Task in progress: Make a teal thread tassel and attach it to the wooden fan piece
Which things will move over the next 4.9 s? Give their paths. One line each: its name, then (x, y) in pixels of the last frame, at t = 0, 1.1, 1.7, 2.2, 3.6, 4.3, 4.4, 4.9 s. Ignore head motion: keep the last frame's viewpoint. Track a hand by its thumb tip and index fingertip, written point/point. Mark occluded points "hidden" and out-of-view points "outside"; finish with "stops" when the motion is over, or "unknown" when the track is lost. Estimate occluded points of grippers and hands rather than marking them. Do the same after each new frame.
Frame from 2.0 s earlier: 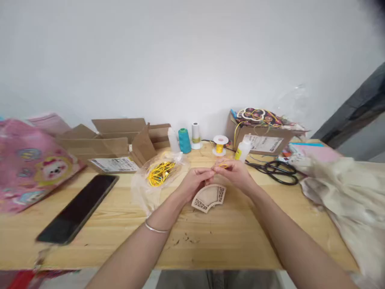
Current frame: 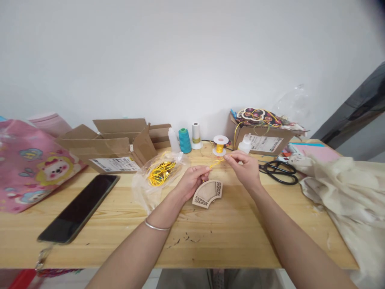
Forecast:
wooden fan piece: (208, 192) (205, 191) (208, 196) (207, 195) (211, 192) (206, 185) stops
yellow cord loop: (217, 163) (211, 159) (215, 168) (217, 163) (223, 176) (213, 167) stops
left hand: (212, 168)/(206, 176) (211, 167)/(206, 176) (214, 173)/(209, 181) (213, 172)/(208, 180) (219, 178)/(222, 178) (210, 168)/(213, 168) stops
right hand: (226, 155)/(223, 159) (215, 170)/(211, 159) (215, 169)/(214, 169) (216, 169)/(214, 167) (218, 170)/(219, 171) (215, 168)/(218, 169) (215, 168)/(218, 169) (214, 170)/(213, 171)

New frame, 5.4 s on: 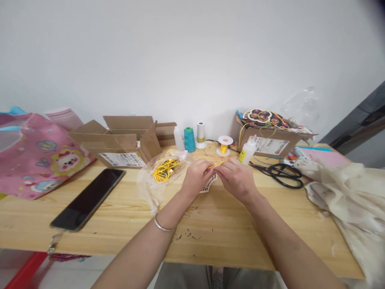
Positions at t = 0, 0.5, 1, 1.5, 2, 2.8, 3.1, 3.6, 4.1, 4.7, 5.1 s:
yellow cord loop: (215, 166) (223, 166) (216, 165) (220, 168) (220, 169) (216, 171) (217, 169) stops
left hand: (214, 167)/(215, 168) (219, 170)/(219, 172) (212, 167)/(214, 167) (216, 171)/(219, 171) (217, 169)/(219, 170) (217, 173)/(220, 175) (218, 172)/(220, 174) (214, 168)/(217, 168) (214, 168)/(214, 168) (216, 170)/(218, 170) (216, 167)/(219, 167)

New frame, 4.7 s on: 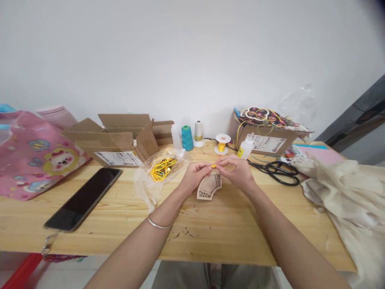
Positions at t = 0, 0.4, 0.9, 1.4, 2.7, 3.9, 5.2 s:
left hand: (213, 168)/(215, 169) (214, 165)/(217, 166) (214, 169)/(218, 168) (217, 171)/(219, 174) (209, 165)/(212, 165) (215, 169)/(219, 170) (215, 167)/(206, 178)

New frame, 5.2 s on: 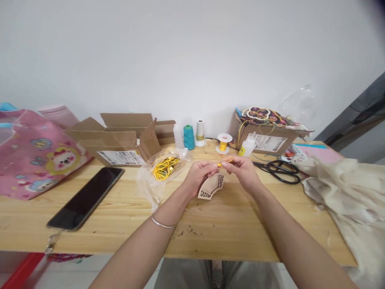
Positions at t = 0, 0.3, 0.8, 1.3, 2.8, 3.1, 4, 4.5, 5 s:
yellow cord loop: (221, 163) (223, 163) (221, 165) (218, 167) (215, 168) (215, 167) (220, 167) (213, 165) (213, 165)
left hand: (219, 165)/(210, 176) (219, 166)/(212, 176) (219, 168)/(212, 176) (218, 167)/(217, 171) (215, 167)/(212, 172) (215, 166)/(212, 172) (217, 166)/(214, 173) (217, 167)/(219, 165) (216, 166)/(218, 164)
right hand: (221, 164)/(222, 165) (221, 166)/(221, 166) (220, 166)/(218, 166) (220, 168)/(217, 167) (219, 169)/(216, 170) (218, 169)/(215, 169) (219, 166)/(219, 169) (216, 165)/(218, 166) (217, 165)/(218, 165)

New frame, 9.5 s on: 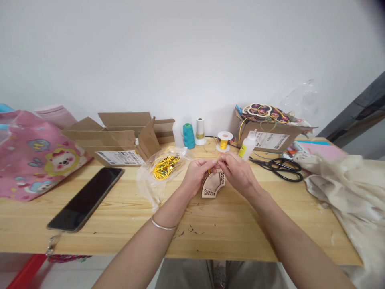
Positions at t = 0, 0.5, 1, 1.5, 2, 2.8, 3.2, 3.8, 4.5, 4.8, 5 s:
yellow cord loop: (214, 165) (214, 164) (215, 164) (216, 162) (216, 161) (220, 163) (218, 161) (218, 161) (218, 161) stops
right hand: (220, 161)/(219, 166) (220, 163)/(219, 166) (219, 163)/(218, 167) (219, 163)/(219, 166) (220, 163)/(219, 167) (224, 157)/(222, 156) (221, 161)/(218, 162) (221, 160)/(222, 161) (220, 162)/(219, 163) (225, 161)/(224, 164) (225, 162)/(225, 164)

